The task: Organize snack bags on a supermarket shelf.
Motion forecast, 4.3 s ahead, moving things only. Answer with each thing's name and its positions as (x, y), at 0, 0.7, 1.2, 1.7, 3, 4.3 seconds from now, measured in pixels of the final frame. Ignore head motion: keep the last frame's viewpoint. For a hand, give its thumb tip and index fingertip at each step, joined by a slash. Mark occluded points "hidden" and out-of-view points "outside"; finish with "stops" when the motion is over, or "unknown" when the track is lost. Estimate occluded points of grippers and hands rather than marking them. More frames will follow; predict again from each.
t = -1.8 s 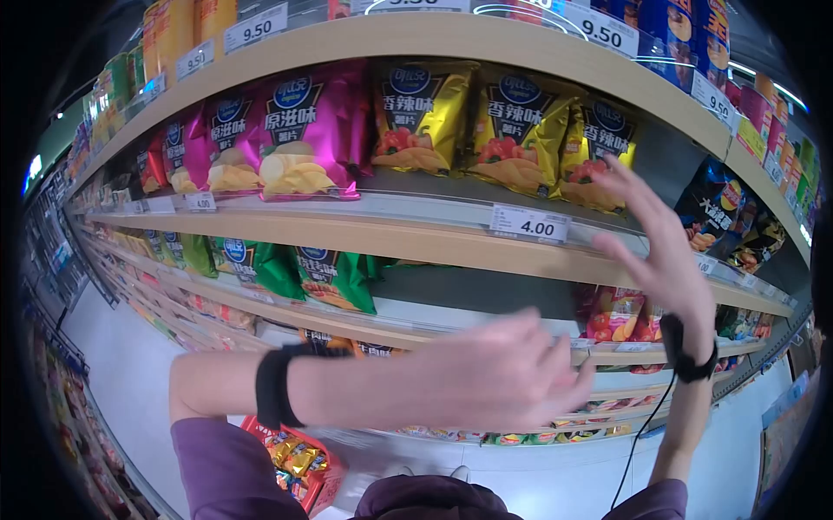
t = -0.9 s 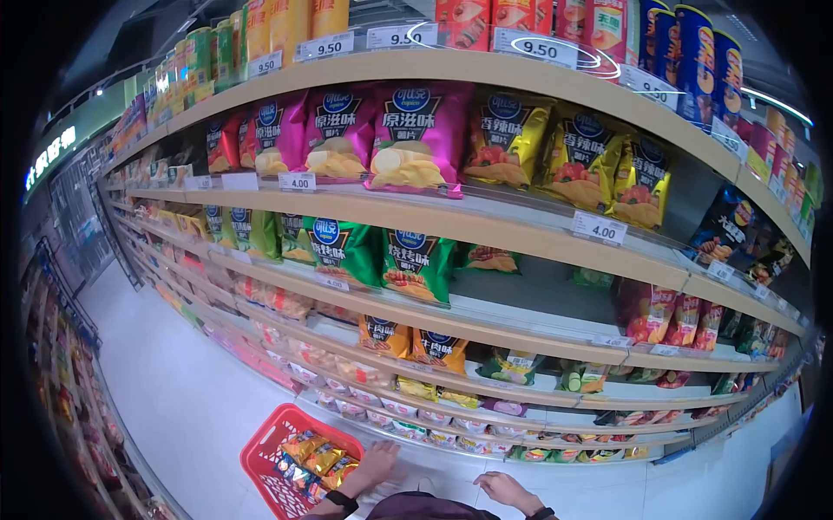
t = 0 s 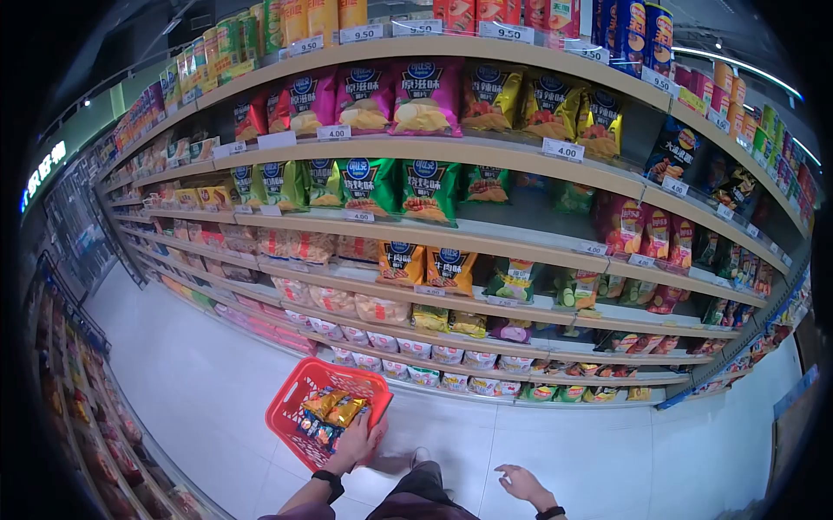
red shopping basket: (329, 415) (342, 403) stops
left hand: (377, 428)/(365, 409) (322, 98)/(312, 74) (343, 100)/(333, 64) (349, 106)/(337, 64) (358, 102)/(345, 74) (439, 113)/(440, 82)
right hand: (500, 481)/(497, 471) (419, 107)/(408, 79) (415, 121)/(401, 99) (404, 119)/(398, 101) (486, 106)/(493, 86) (532, 98)/(543, 74)

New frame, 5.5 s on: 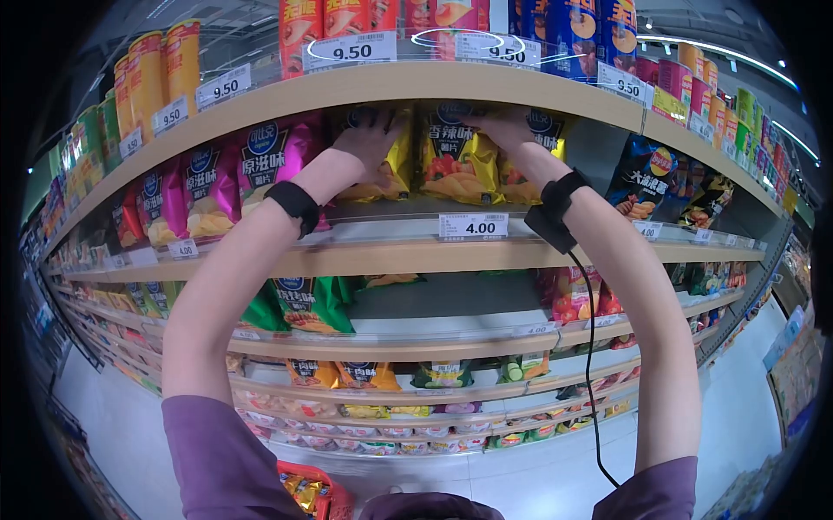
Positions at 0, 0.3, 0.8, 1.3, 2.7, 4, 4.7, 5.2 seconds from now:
left hand: (383, 187)/(402, 118) (378, 185)/(397, 120) (414, 170)/(402, 101) (375, 194)/(400, 118) (381, 195)/(394, 114) (453, 195)/(479, 152) (487, 183)/(492, 133) (358, 245)/(351, 207)
right hand: (460, 117)/(490, 101) (488, 118)/(503, 107) (486, 107)/(483, 95) (487, 95)/(480, 99) (535, 138)/(561, 140) (510, 152)/(559, 115) (520, 152)/(551, 113) (389, 184)/(365, 137)

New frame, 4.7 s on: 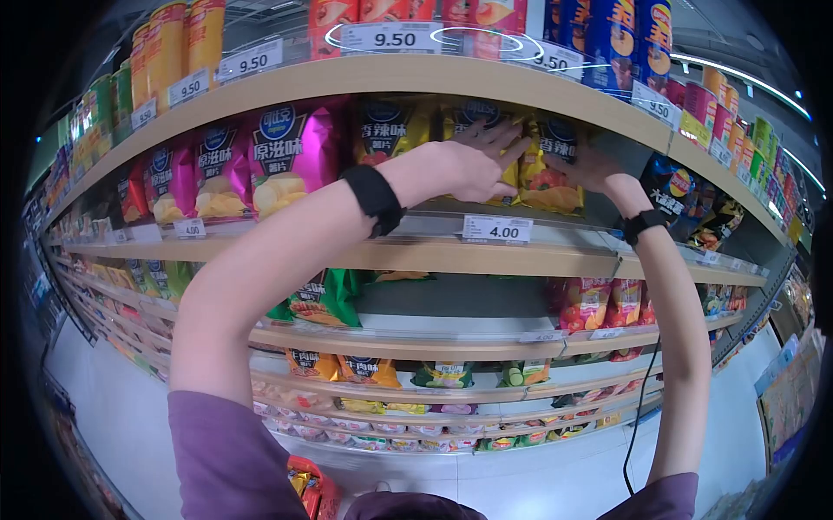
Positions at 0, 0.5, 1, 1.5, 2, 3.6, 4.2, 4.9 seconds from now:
red shopping basket: (307, 489) (307, 489) (307, 489) (307, 489) (307, 489) (307, 489) (307, 489) outside
left hand: (513, 187)/(521, 138) (385, 240)/(379, 199) (310, 190)/(312, 120) stops
right hand: (545, 159)/(577, 123) (415, 179)/(394, 128) (387, 192)/(355, 145) (445, 158)/(449, 93) (478, 179)/(474, 113) unknown

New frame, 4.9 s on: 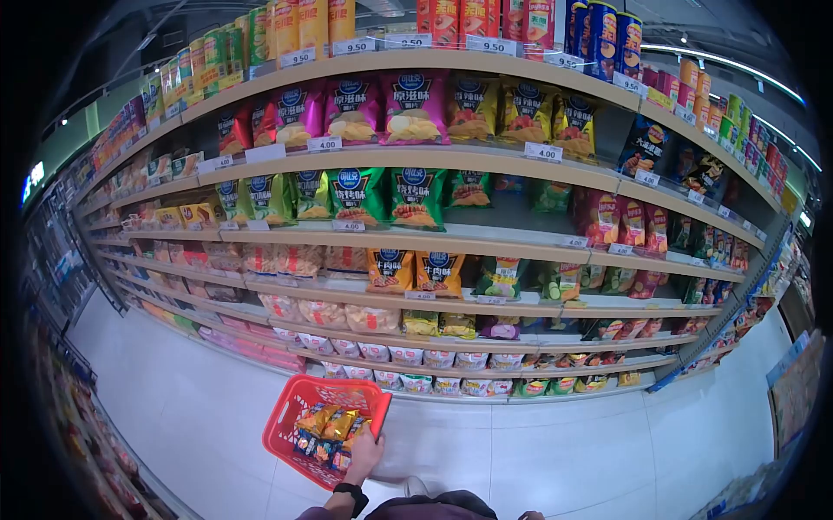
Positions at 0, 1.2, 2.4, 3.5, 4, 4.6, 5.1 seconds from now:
red shopping basket: (327, 432) hidden (381, 391) stops

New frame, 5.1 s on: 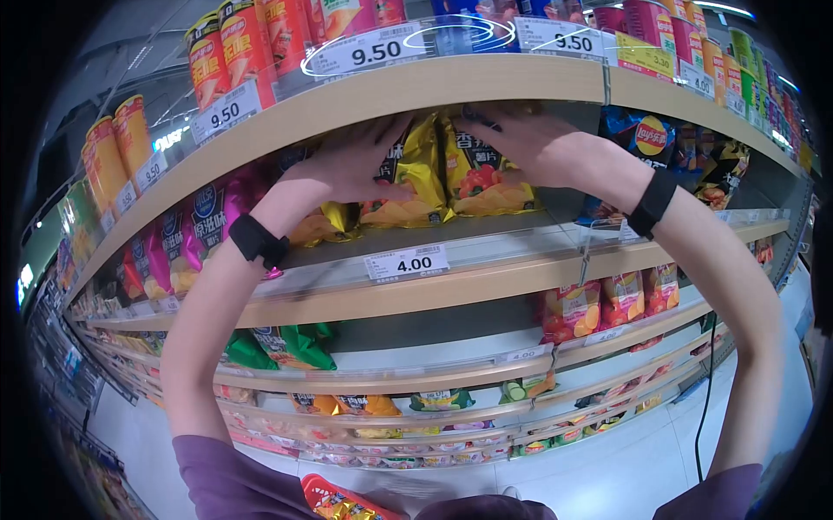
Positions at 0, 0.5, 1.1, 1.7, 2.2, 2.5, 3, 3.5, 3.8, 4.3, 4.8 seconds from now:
red shopping basket: (345, 503) (345, 503) (345, 503) (345, 503) (345, 503) (345, 503) (345, 503) (345, 503) (345, 503) outside outside
gold spicy chip bag: (485, 166) (485, 165) (496, 148) stops
left hand: (410, 187)/(410, 110) (422, 200)/(404, 124) (320, 232)/(306, 216) (311, 234)/(312, 227) (315, 244)/(291, 255) (312, 246)/(289, 256) (336, 475)/(350, 464) outside/(352, 515) outside outside outside
right hand: (511, 176)/(466, 120) (480, 200)/(435, 137) (412, 209)/(369, 160) (347, 204)/(303, 173) (310, 240)/(289, 208) (311, 234)/(284, 205) (283, 244)/(259, 221) (511, 487)/(501, 480) outside outside outside

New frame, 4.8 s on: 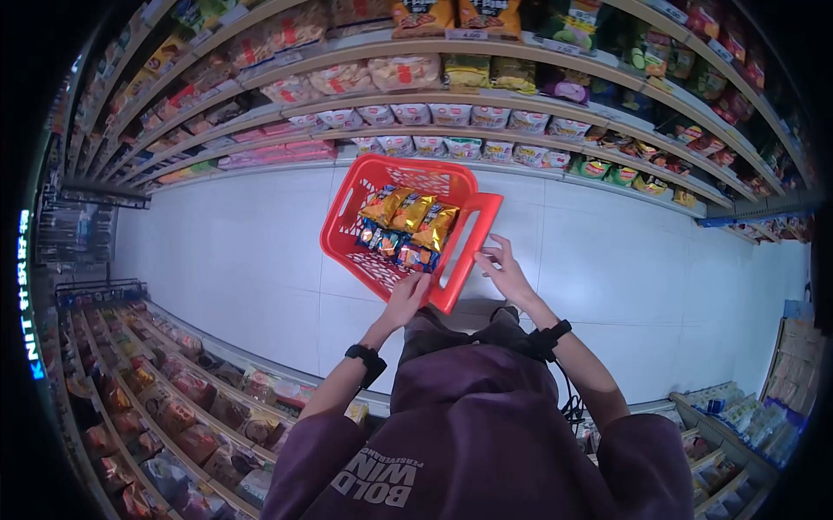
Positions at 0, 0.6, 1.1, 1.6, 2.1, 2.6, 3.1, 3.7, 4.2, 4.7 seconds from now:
red shopping basket: (401, 227) (322, 208) (345, 178) (384, 194) (369, 169) (343, 184) (354, 219) (377, 224) (397, 238) (397, 238)
gold chip bag: (385, 204) (385, 204) (385, 204) (385, 204) (378, 218) (370, 256) (369, 254) (371, 233) (453, 121) (611, 222)
left hand: (426, 278)/(428, 278) (343, 319)/(348, 318) (376, 233)/(376, 235) (381, 220)/(383, 226) (377, 230)/(380, 237) (364, 262)/(367, 267) (357, 265)/(357, 270) (359, 238)/(363, 239) (477, 168)/(482, 175) (613, 322)/(609, 311)
right hand: (478, 257)/(488, 241) (459, 235)/(471, 226) (460, 238)/(478, 224) (464, 241)/(487, 230) (460, 240)/(479, 226) (455, 238)/(471, 226) (456, 237)/(469, 227) (443, 229)/(465, 221) (553, 178)/(508, 185) (665, 214)/(634, 201)

